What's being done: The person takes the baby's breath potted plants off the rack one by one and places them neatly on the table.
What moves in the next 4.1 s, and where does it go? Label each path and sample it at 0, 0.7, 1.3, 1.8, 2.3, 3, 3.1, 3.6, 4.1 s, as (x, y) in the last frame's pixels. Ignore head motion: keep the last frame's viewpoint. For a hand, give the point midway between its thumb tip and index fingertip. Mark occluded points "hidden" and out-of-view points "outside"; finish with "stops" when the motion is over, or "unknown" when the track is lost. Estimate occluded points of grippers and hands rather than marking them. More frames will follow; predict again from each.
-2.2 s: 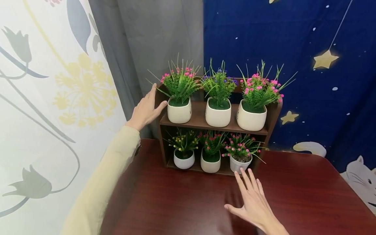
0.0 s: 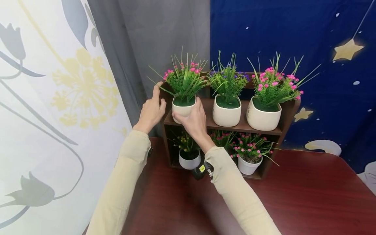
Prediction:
small pink-flowered plant in cream pot: (184, 99) (193, 115) (223, 145) (247, 177) (279, 195) (298, 189) (297, 186) (290, 173) (285, 167)
right hand: (182, 103) (192, 123) (219, 153) (243, 185) (276, 204) (295, 196) (294, 193) (286, 177) (280, 169)

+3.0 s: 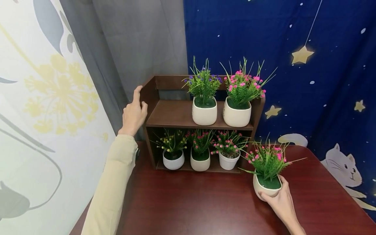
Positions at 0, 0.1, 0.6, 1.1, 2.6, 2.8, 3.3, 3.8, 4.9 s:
small pink-flowered plant in cream pot: (267, 176) (267, 174) (261, 163) (257, 158) (256, 152) stops
right hand: (268, 184) (267, 182) (260, 168) (255, 162) (246, 140) (236, 134) (219, 126) (206, 113) (203, 106)

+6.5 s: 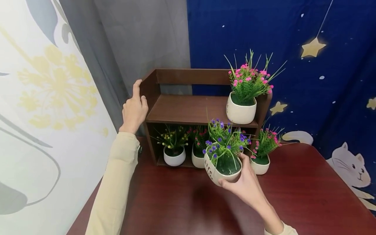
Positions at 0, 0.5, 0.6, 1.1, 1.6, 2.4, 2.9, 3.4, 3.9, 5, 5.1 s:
purple-flowered plant in cream pot: (225, 158) (240, 173) (244, 175) (260, 181) (280, 177) (290, 165) (285, 159) (280, 155) stops
right hand: (226, 167) (242, 183) (245, 186) (261, 190) (281, 188) (292, 173) (286, 166) (283, 162) (291, 166) (244, 123) (242, 118)

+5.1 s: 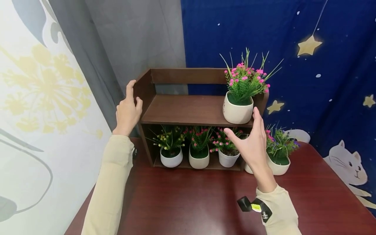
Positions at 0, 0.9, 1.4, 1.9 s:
large pink-flowered plant in cream pot: (240, 98) (238, 96) (236, 99) (244, 110)
right hand: (238, 118) (235, 106) (236, 109) (245, 122)

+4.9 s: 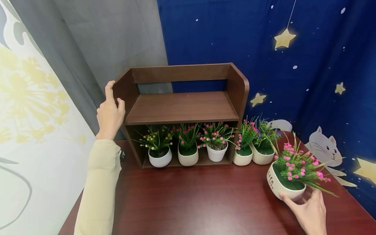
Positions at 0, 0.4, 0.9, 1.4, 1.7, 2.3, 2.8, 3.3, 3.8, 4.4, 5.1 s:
large pink-flowered plant in cream pot: (290, 178) (302, 175) (297, 165) (293, 152) (289, 149) (287, 149) (286, 148) stops
right hand: (292, 190) (304, 188) (300, 177) (296, 163) (291, 160) (289, 159) (289, 158) (288, 156) (292, 158) (283, 179) (238, 175)

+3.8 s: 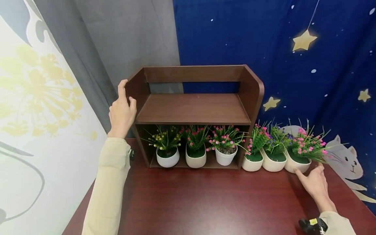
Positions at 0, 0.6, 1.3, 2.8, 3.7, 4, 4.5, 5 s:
pink-flowered plant in round white pot: (226, 148) (226, 148) (226, 148) (226, 148) (226, 147) (226, 150) (226, 160) (228, 167)
right hand: (306, 167) (295, 189) (247, 182) (225, 158) (224, 153) (224, 157) (224, 166) (226, 174)

